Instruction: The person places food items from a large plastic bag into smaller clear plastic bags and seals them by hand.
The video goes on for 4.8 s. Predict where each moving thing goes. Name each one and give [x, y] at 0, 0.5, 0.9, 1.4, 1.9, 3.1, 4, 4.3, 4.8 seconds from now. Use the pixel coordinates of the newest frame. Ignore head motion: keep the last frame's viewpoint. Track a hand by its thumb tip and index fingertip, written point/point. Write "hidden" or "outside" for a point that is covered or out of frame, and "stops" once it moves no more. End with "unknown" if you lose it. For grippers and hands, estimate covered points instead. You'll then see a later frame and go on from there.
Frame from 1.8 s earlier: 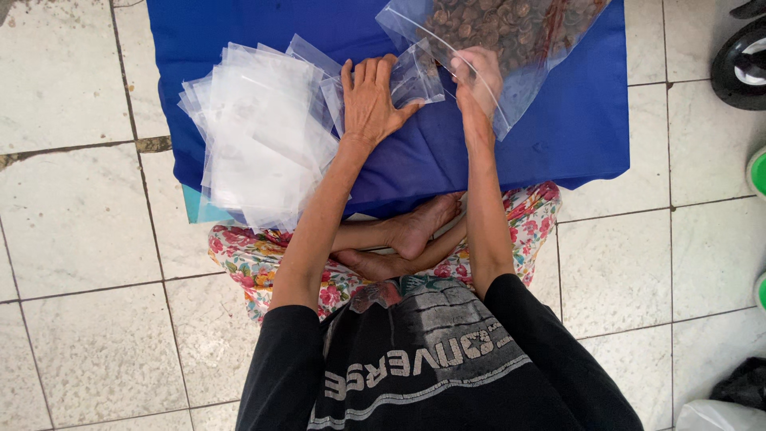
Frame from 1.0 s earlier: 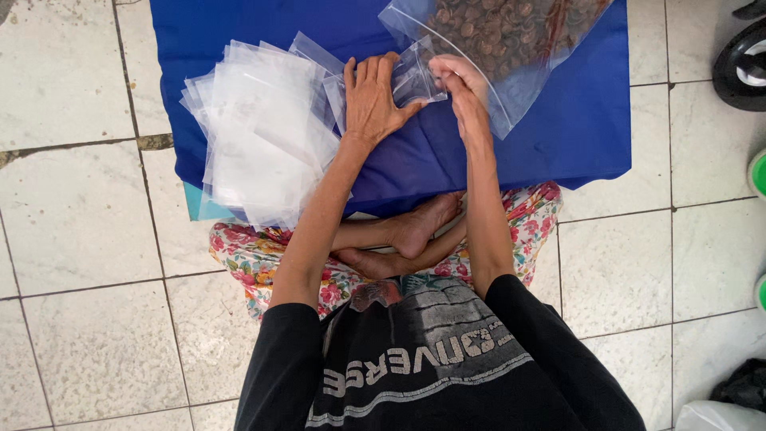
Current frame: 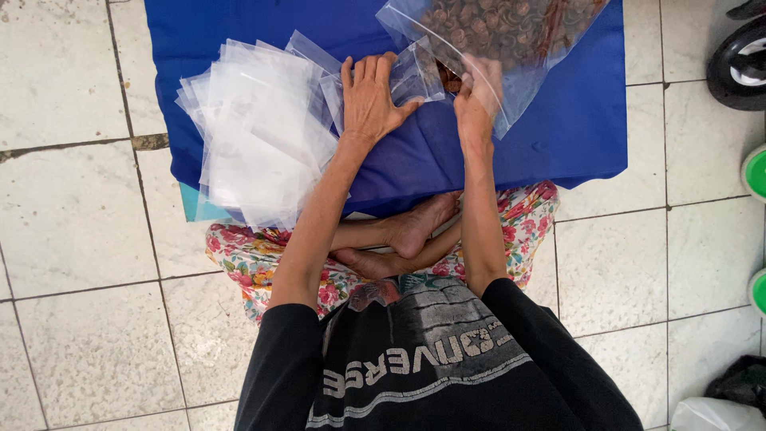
right hand: [472, 81]/[463, 55] [446, 74]/[443, 64] [449, 63]/[453, 55] [439, 84]/[426, 75] [466, 79]/[450, 67] [467, 56]/[463, 40] [447, 75]/[439, 58] [448, 72]/[441, 48] [453, 73]/[466, 45]

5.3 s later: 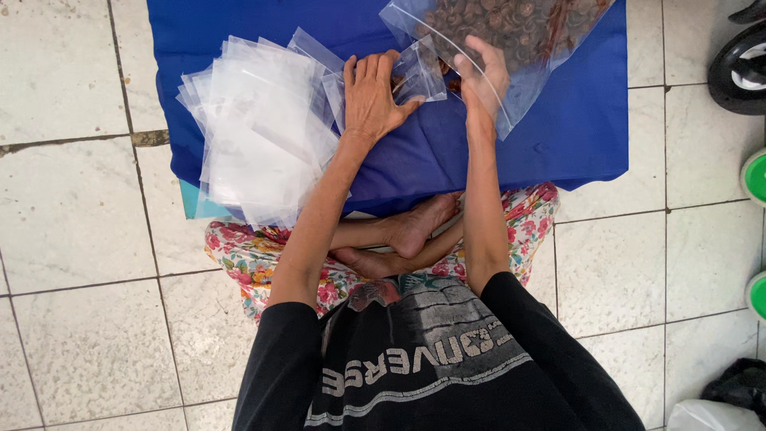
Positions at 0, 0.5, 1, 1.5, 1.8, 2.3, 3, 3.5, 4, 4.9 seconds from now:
right hand: [460, 58]/[467, 39] [468, 60]/[463, 40] [478, 87]/[473, 60] [478, 89]/[464, 55] [455, 78]/[460, 61] [459, 70]/[463, 58] [450, 83]/[424, 76] [469, 83]/[465, 58] [454, 70]/[454, 58] [440, 68]/[435, 56]

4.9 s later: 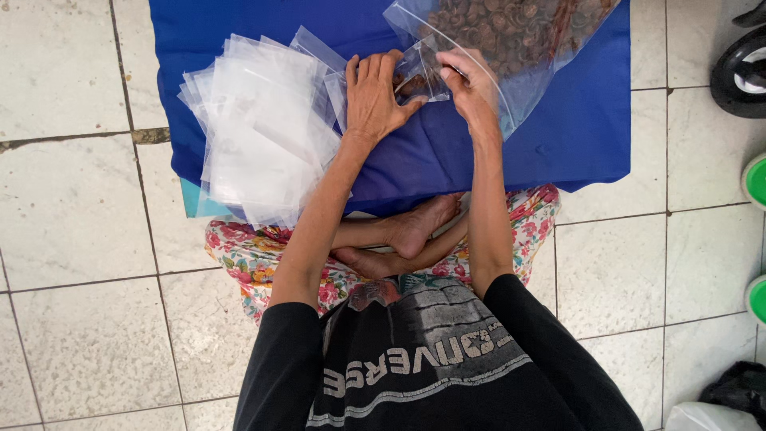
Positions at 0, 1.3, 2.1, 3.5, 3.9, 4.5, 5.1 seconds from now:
right hand: [444, 68]/[438, 56] [453, 65]/[447, 31] [469, 67]/[450, 54] [475, 30]/[487, 18] [475, 79]/[460, 58] [454, 67]/[457, 49] [451, 70]/[444, 63]

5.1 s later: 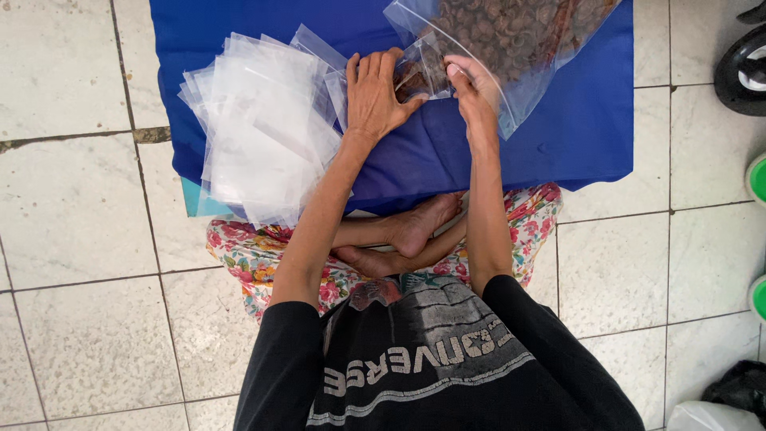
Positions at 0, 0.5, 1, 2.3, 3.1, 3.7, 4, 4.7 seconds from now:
right hand: [452, 67]/[445, 60] [467, 60]/[436, 77] [460, 66]/[438, 54] [466, 59]/[468, 43] [456, 68]/[446, 53] [470, 63]/[458, 48] [455, 62]/[458, 45] [468, 71]/[464, 51]

